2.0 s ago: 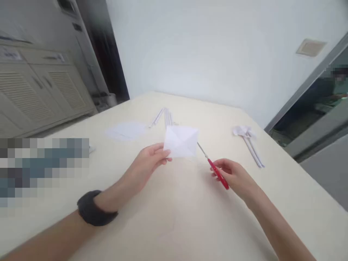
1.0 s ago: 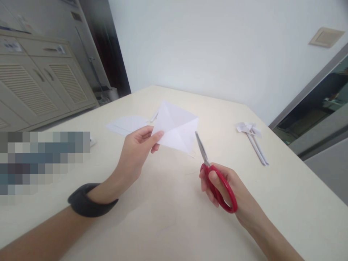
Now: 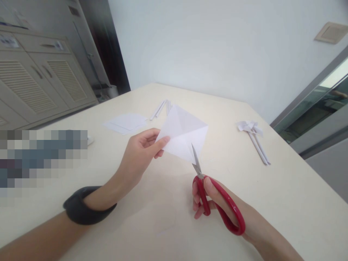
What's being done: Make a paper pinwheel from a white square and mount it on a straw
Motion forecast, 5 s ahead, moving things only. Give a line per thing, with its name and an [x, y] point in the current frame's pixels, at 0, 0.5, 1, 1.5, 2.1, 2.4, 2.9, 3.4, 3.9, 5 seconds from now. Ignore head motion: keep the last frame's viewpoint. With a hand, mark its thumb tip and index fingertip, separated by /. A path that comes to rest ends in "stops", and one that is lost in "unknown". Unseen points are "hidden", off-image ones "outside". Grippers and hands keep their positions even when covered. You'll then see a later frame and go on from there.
right hand: [205, 177]/[203, 202] [205, 179]/[202, 204] [203, 180]/[201, 202] [206, 178]/[197, 203] [209, 178]/[192, 197] stops

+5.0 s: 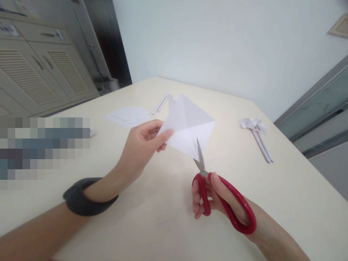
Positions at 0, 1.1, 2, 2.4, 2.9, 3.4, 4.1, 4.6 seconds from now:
right hand: [214, 174]/[195, 193] [212, 176]/[195, 196] [206, 176]/[200, 202] [209, 174]/[201, 197] [211, 173]/[208, 205] [209, 173]/[207, 205] [209, 173]/[208, 202] [208, 172]/[208, 200]

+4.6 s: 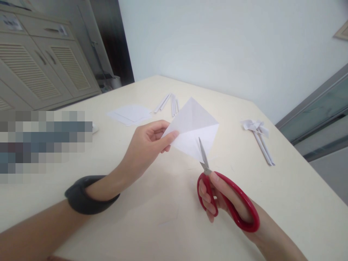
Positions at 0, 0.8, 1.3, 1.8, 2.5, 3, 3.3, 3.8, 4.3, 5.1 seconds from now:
right hand: [211, 173]/[211, 201] [207, 175]/[214, 202] [211, 175]/[211, 199] [206, 176]/[212, 199] [207, 175]/[214, 202] [210, 173]/[205, 196] [211, 173]/[202, 196] [213, 171]/[206, 195] [210, 176]/[207, 197] [206, 176]/[214, 201]

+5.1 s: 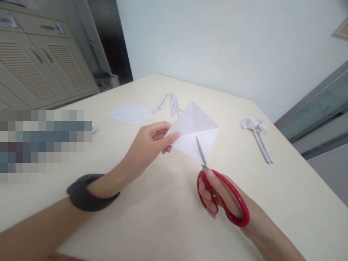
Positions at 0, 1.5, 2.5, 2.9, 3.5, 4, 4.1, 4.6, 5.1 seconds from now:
creased white paper square: [192, 132] [195, 134] [196, 135] stops
left hand: [180, 135]/[177, 139] [182, 138]/[180, 142] [182, 138]/[178, 146] [184, 139]/[179, 146] [184, 140]/[183, 135] [178, 140]/[179, 117] [178, 139]/[177, 121] [178, 140]/[180, 138] [178, 142]/[183, 139]
right hand: [204, 174]/[213, 198] [205, 171]/[207, 199] [213, 170]/[208, 196] [210, 168]/[203, 195] [209, 172]/[203, 191] [205, 174]/[209, 197] [206, 173]/[211, 197] [205, 173]/[210, 196] [204, 170]/[204, 196]

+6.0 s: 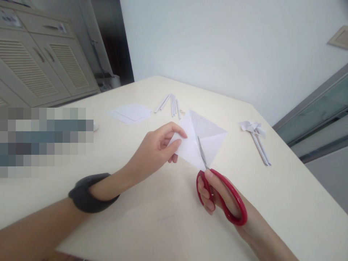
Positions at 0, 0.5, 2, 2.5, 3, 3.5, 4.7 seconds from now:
left hand: [182, 142]/[185, 140] [181, 142]/[185, 141] [181, 146]/[183, 147] stops

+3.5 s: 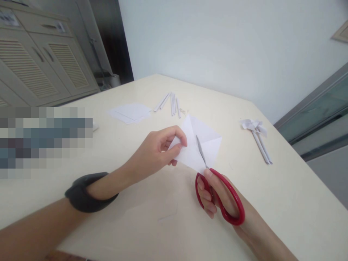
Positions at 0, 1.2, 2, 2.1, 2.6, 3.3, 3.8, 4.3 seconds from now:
creased white paper square: [195, 141] [196, 143] [195, 140] [192, 136] [189, 165] [207, 154] [209, 149] [188, 124]
red-handled scissors: [209, 178] [209, 178] [209, 178] [208, 178] [238, 155] [249, 157] [253, 158] [231, 159]
left hand: [182, 146]/[185, 147] [182, 146]/[185, 147] [181, 144]/[183, 144] [177, 139]/[179, 138] [175, 148]/[178, 153] [197, 155]/[196, 164] [196, 161]/[183, 175] [177, 133]/[169, 146]
right hand: [203, 170]/[206, 193] [201, 172]/[212, 196] [200, 173]/[210, 197] [199, 174]/[212, 198] [234, 152]/[223, 162] [222, 160]/[229, 158] [224, 159]/[234, 161] [223, 159]/[220, 182]

